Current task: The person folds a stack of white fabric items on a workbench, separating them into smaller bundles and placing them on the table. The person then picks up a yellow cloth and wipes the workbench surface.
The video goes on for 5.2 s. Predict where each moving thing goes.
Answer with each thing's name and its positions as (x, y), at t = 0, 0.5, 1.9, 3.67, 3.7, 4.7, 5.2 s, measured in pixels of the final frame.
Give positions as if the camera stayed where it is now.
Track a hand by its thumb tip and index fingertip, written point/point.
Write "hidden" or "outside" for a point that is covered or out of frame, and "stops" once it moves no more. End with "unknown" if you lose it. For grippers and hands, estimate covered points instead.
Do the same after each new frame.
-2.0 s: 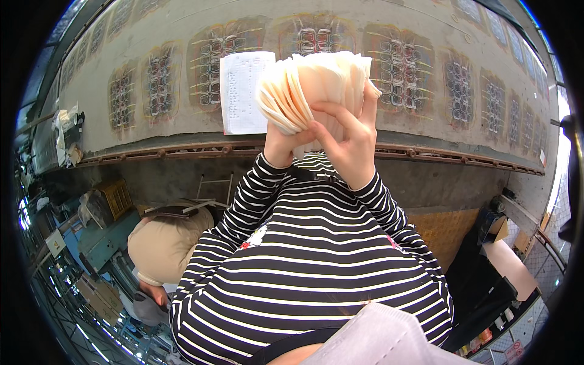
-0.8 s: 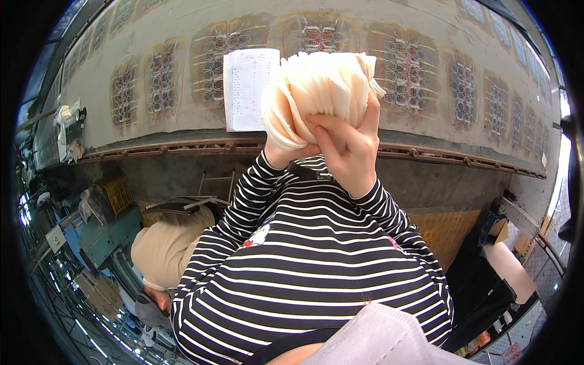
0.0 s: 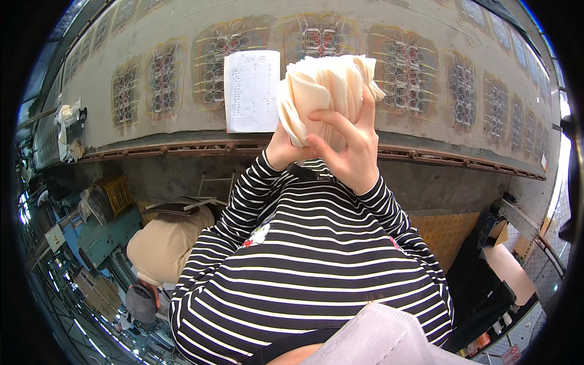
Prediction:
stack of white fabric pieces: (327, 96) (337, 90) (410, 106) stops
stack of white fabric pieces: hidden hidden (351, 86) (317, 128) (315, 126) (310, 112) (313, 91)
small yellow cloth: hidden hidden hidden (359, 134) (357, 131) (366, 100) (356, 109)
left hand: (328, 150)/(316, 82) (334, 152)/(325, 97) (342, 94)/(358, 78) (312, 137)/(310, 102) (312, 136)/(308, 102) (299, 109)/(308, 112) (317, 93)/(297, 59)
right hand: (315, 133)/(317, 117) (322, 125)/(337, 101) (363, 99)/(365, 101) (362, 132)/(359, 136) (374, 128)/(371, 131) (367, 96)/(369, 97) (357, 101)/(355, 100)

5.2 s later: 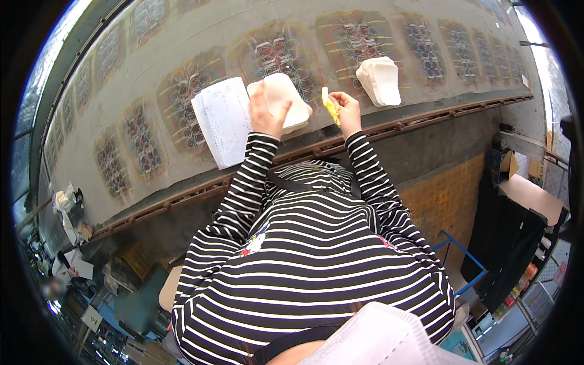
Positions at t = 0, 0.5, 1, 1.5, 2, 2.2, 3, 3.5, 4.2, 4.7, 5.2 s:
stack of white fabric pieces: (380, 81) (380, 81) (380, 81) (367, 84) (391, 72) (393, 82) (450, 90) (443, 113) (449, 112) (434, 134) (436, 86)
small yellow cloth: (329, 106) (312, 84) (319, 79) (315, 89) stops
thin rubber band: hidden (361, 138) hidden hidden hidden hidden hidden (449, 126) (447, 93) (423, 122) hidden
left hand: (288, 104)/(259, 79) (317, 84)/(307, 68) (317, 85)/(316, 78) (362, 89)/(336, 97) (380, 91)/(358, 75) (379, 101)/(373, 70) (409, 95)/(418, 91) (431, 119)/(422, 115) (410, 114)/(412, 115) (417, 125)/(415, 117) (416, 90)/(393, 76)
right hand: (328, 97)/(326, 96) (360, 134)/(361, 135) (389, 149)/(395, 156) (423, 102)/(417, 84) (392, 88)/(378, 50) (393, 103)/(377, 64) (465, 99)/(430, 62) (458, 157)/(444, 147) (448, 106)/(425, 65) (429, 143)/(415, 129) (429, 99)/(437, 74)

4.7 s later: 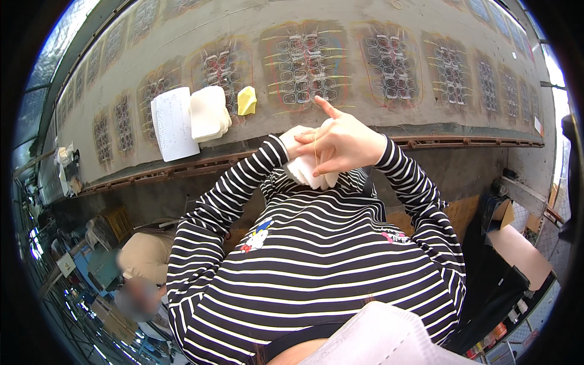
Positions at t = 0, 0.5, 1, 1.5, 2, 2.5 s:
stack of white fabric pieces: (313, 164) (338, 106) (347, 96) (349, 142) (361, 82) (345, 83)
left hand: (326, 150)/(335, 140) (337, 110)/(321, 93) (346, 116)/(335, 87) (327, 135)/(334, 134) (209, 118)/(200, 120) (215, 129)/(218, 119)
right hand: (318, 173)/(304, 155) (343, 121)/(363, 90) (342, 115)/(367, 67) (372, 137)/(351, 101) (347, 65)/(365, 52) (213, 125)/(224, 115)

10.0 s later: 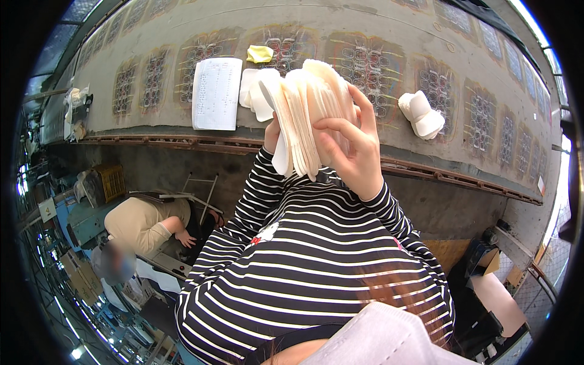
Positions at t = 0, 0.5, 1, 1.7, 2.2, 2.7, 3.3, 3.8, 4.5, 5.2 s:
stack of white fabric pieces: (308, 117) (308, 117) (308, 117) (306, 120) (305, 119) (350, 122) (368, 111) (358, 94) (360, 78) (367, 62)
left hand: (274, 107)/(304, 101) (274, 108)/(306, 100) (274, 110)/(308, 98) (269, 113)/(306, 97) (272, 110)/(309, 97) (340, 134)/(348, 124) (270, 107)/(260, 100) (332, 91)/(345, 90) (347, 75)/(353, 69) (367, 57)/(393, 54)
right hand: (322, 138)/(322, 125) (322, 137)/(319, 126) (320, 143)/(317, 131) (317, 155)/(313, 140) (307, 161)/(311, 145) (343, 128)/(380, 89) (368, 125)/(377, 101) (363, 98)/(377, 78) (440, 49)/(443, 49) (442, 70)/(437, 57)

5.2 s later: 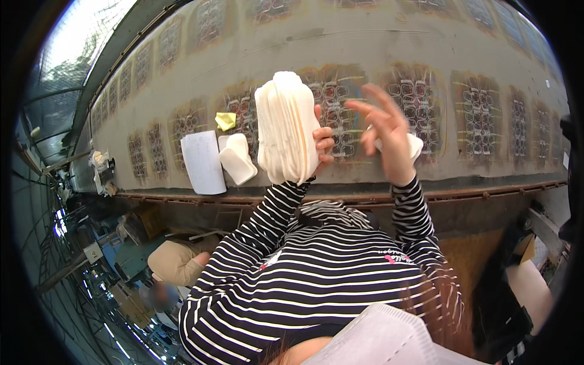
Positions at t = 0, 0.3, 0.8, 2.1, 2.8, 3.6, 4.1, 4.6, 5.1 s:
stack of white fabric pieces: (287, 129) (268, 172) (268, 186) (287, 223) (254, 172) (287, 224) (315, 176) (364, 153) (350, 165)
thin pile of white fabric pieces: (237, 159) (237, 159) (237, 159) (237, 159) (237, 159) (237, 159) (237, 159) (242, 146) (244, 148)
left hand: (288, 121)/(318, 103) (256, 163)/(276, 144) (258, 177)/(277, 161) (281, 229)/(304, 205) (245, 193)/(258, 164) (294, 210)/(301, 197) (306, 184)/(312, 167) (248, 147)/(233, 147) (251, 160)/(228, 160)
right hand: (379, 105)/(378, 83) (294, 184)/(286, 172) (279, 189)/(273, 178) (295, 239)/(297, 175) (423, 183)/(403, 182) (279, 236)/(269, 205) (321, 189)/(345, 164) (366, 156)/(383, 141) (331, 167)/(334, 151)

